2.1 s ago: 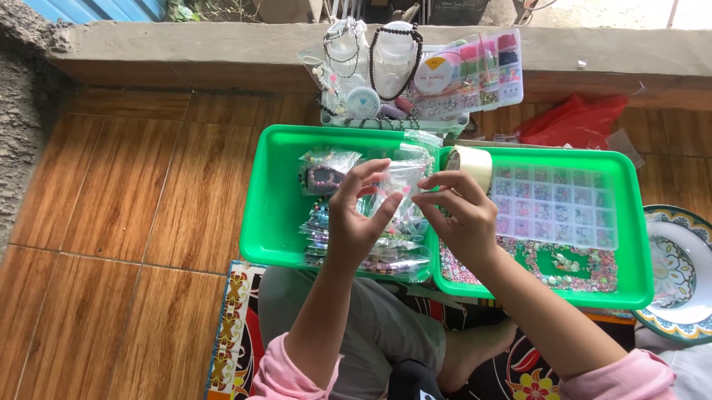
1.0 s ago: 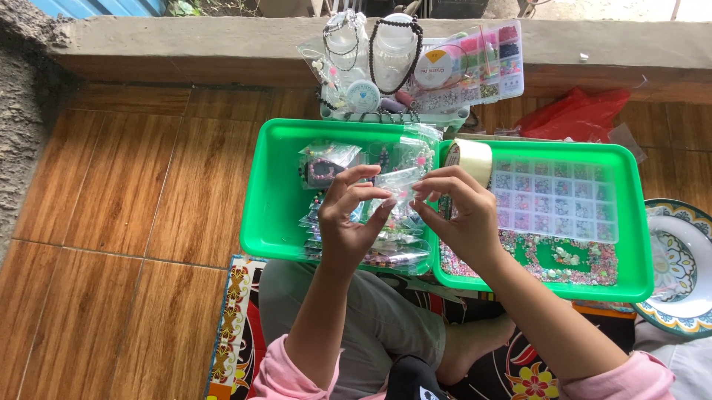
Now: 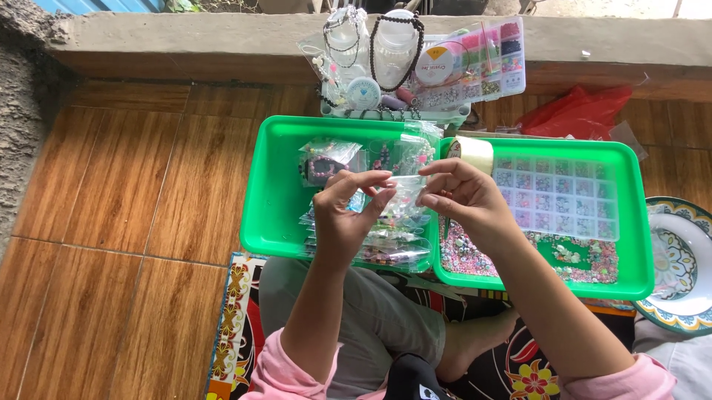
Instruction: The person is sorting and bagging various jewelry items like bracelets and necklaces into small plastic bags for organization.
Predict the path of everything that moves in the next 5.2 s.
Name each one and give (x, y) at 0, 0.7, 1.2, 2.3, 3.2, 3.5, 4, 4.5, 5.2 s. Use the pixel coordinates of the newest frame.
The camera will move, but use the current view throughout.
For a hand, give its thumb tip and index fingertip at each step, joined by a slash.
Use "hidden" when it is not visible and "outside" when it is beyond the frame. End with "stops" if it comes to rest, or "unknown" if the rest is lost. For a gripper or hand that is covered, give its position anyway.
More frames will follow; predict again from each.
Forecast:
roll of clear tape: (471, 156) (471, 156) (471, 156) (471, 156) (471, 156) (471, 156) (471, 156) (471, 156) (483, 164)
small clear bag with pastel bead jewelry: (403, 200) (400, 190) (386, 185) (387, 166) stops
left hand: (397, 191)/(391, 175) (384, 169)/(385, 157) (377, 164)/(381, 157) (381, 149)/(364, 115) (492, 306)/(503, 282) (487, 241)/(491, 222) (480, 259)/(485, 239) (477, 264)/(470, 247) (479, 172)/(454, 129)
right hand: (425, 200)/(422, 171) (433, 199)/(422, 160) (434, 197)/(423, 157) (414, 163)/(405, 135) (479, 247)/(461, 231) (474, 252)/(470, 244) (503, 240)/(507, 236) (493, 232)/(492, 228) (514, 241)/(515, 228)

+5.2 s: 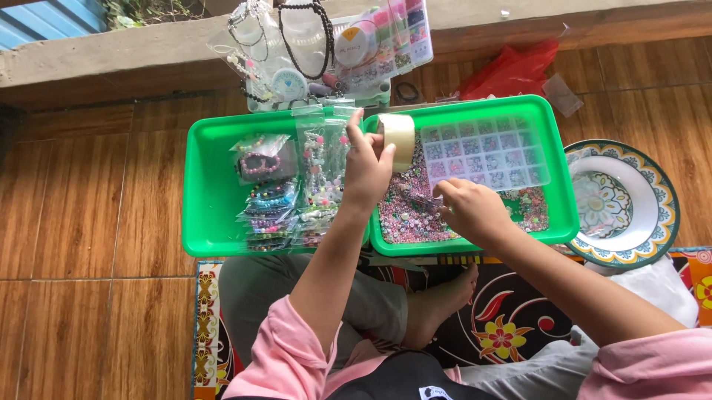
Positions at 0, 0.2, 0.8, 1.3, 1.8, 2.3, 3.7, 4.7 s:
roll of clear tape: (396, 141) (406, 150) (261, 170) (189, 183) (192, 169) (176, 178) stops
small clear bag with pastel bead jewelry: (337, 150) (337, 150) (337, 150) (337, 150) (337, 150) (337, 150) (305, 162) (300, 177)
left hand: (392, 149)/(359, 111) (397, 168)/(377, 123) (271, 200)/(241, 165) (185, 204)/(161, 181) (195, 183)/(170, 166) (244, 183)/(184, 160) (300, 131)/(300, 123) (292, 150)/(285, 138)
right hand: (445, 210)/(443, 197) (444, 213)/(442, 197) (425, 209)/(422, 200) (420, 211)/(418, 203) (417, 209)/(417, 203) (419, 202)/(416, 193) (320, 151)/(311, 120) (314, 161)/(314, 163)

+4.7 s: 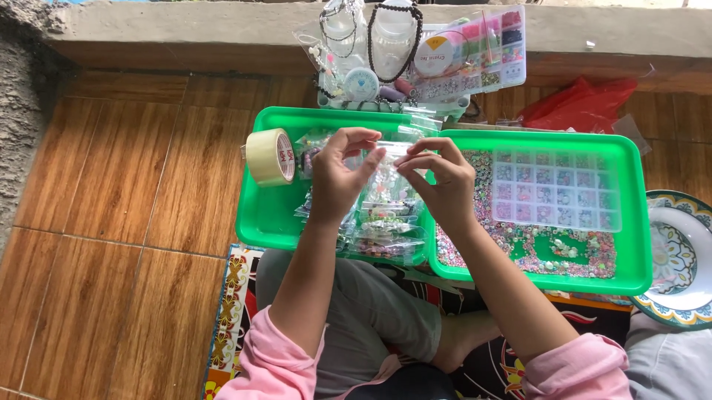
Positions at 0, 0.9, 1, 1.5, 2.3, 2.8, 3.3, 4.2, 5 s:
small clear bag with pastel bead jewelry: (387, 178) (387, 182) (389, 182) (391, 193) (393, 200) (391, 198) (382, 187) (390, 186) (390, 181)
left hand: (384, 149)/(377, 136) (378, 143)/(377, 129) (379, 150)/(376, 137) (395, 173)/(398, 179) (399, 188)/(403, 187) (394, 189)/(399, 192) (385, 173)/(387, 179) (385, 160)/(386, 154) (388, 164)/(387, 162)
right hand: (401, 164)/(402, 166) (403, 167)/(404, 165) (404, 165)/(405, 163) (398, 173)/(400, 166) (406, 173)/(407, 173) (400, 157)/(404, 158) (422, 204)/(417, 181) (406, 203)/(398, 165) (410, 192)/(401, 163)

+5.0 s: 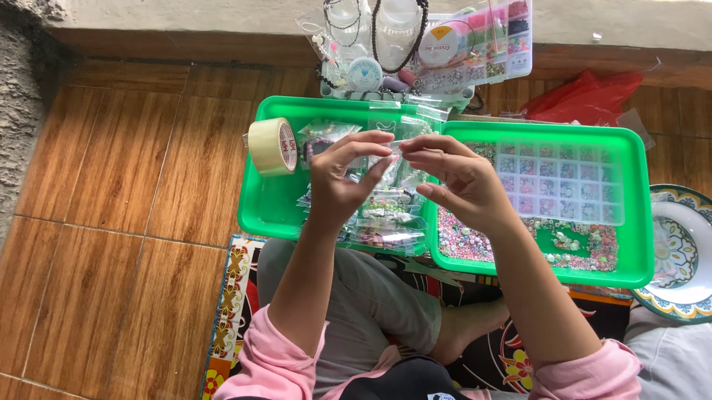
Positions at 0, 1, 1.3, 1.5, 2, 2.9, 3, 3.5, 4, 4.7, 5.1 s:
small clear bag with pastel bead jewelry: (383, 122) (383, 122) (383, 122) (383, 122) (383, 122) (383, 122) (383, 122) (383, 122) (384, 142) (385, 155) (386, 151)
small clear bag with pastel bead jewelry: (394, 173) (388, 175) (388, 173) (389, 172) (389, 174) (390, 171) (390, 171) (376, 181) (407, 156) (422, 145) (424, 142)
left hand: (392, 156)/(391, 154) (390, 149)/(386, 149) (383, 152)/(393, 146) (384, 151)/(394, 140) (383, 155)/(392, 140) (401, 157)/(396, 143) (394, 149)/(391, 142) (387, 172)/(382, 148) (381, 136)/(390, 108) (378, 123)/(383, 96) (383, 113)/(389, 106)
right hand: (414, 185)/(405, 155) (391, 163)/(398, 158) (392, 159)/(400, 150) (396, 157)/(398, 149) (400, 154)/(397, 147) (388, 159)/(398, 143) (387, 163)/(395, 145) (377, 176)/(392, 160) (411, 166)/(415, 160) (430, 155)/(452, 122) (434, 151)/(462, 120)

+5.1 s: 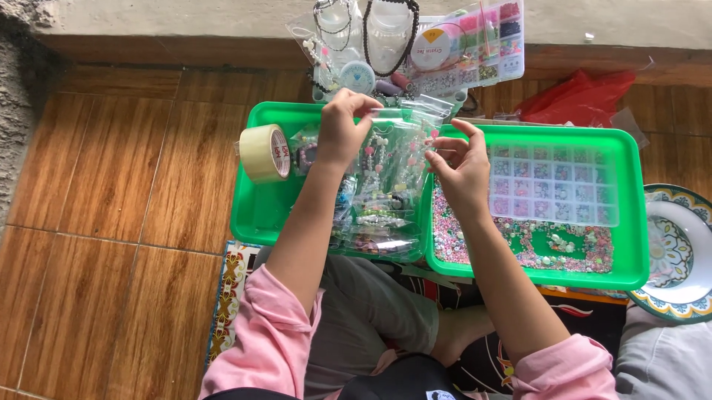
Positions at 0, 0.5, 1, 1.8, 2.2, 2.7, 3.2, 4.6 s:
small clear bag with pastel bead jewelry: (378, 156) (344, 149) (330, 143) (385, 167) (390, 183) (389, 188) (391, 194) (396, 187)
small clear bag with pastel bead jewelry: (418, 144) (404, 141) (398, 137) (398, 144) stops
left hand: (376, 115)/(382, 109) (335, 101)/(335, 94) (311, 106)/(310, 98) (379, 156)/(380, 144) (396, 159)/(377, 148) (396, 166)/(402, 172) (401, 172)/(402, 185) (398, 179)/(396, 188)
right hand: (429, 153)/(456, 121) (410, 141)/(441, 106) (411, 132)/(439, 97) (405, 148)/(418, 124) (397, 154)/(405, 138) (408, 170)/(410, 165) (418, 167)/(418, 167) (415, 158)/(413, 168)

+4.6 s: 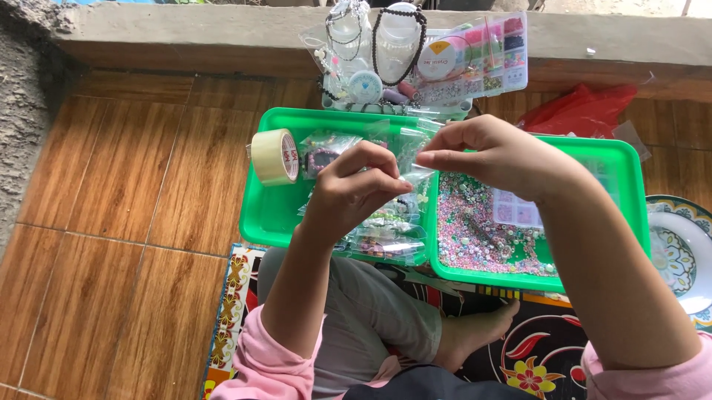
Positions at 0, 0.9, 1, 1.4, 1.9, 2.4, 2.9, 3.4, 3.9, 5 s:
small clear bag with pastel bead jewelry: (407, 187) (401, 193) (392, 179) (390, 170) (391, 167) (407, 169) (396, 166) (398, 164) (395, 169) (390, 171)
left hand: (407, 180)/(406, 189) (406, 187)/(400, 183) (395, 166)/(386, 158) (390, 136)/(382, 122) (385, 132)/(390, 129) (403, 147)/(404, 137) (390, 139)/(392, 119) (396, 147)/(394, 127) (395, 146)/(398, 151) (386, 149)/(380, 138)
right hand: (424, 161)/(421, 170) (464, 117)/(462, 115) (455, 143)/(455, 126) (414, 172)/(403, 139) (414, 174)/(409, 146) (418, 142)/(420, 137) (416, 144)/(414, 150) (410, 144)/(413, 132) (406, 166)/(407, 150) (395, 162)/(396, 152)

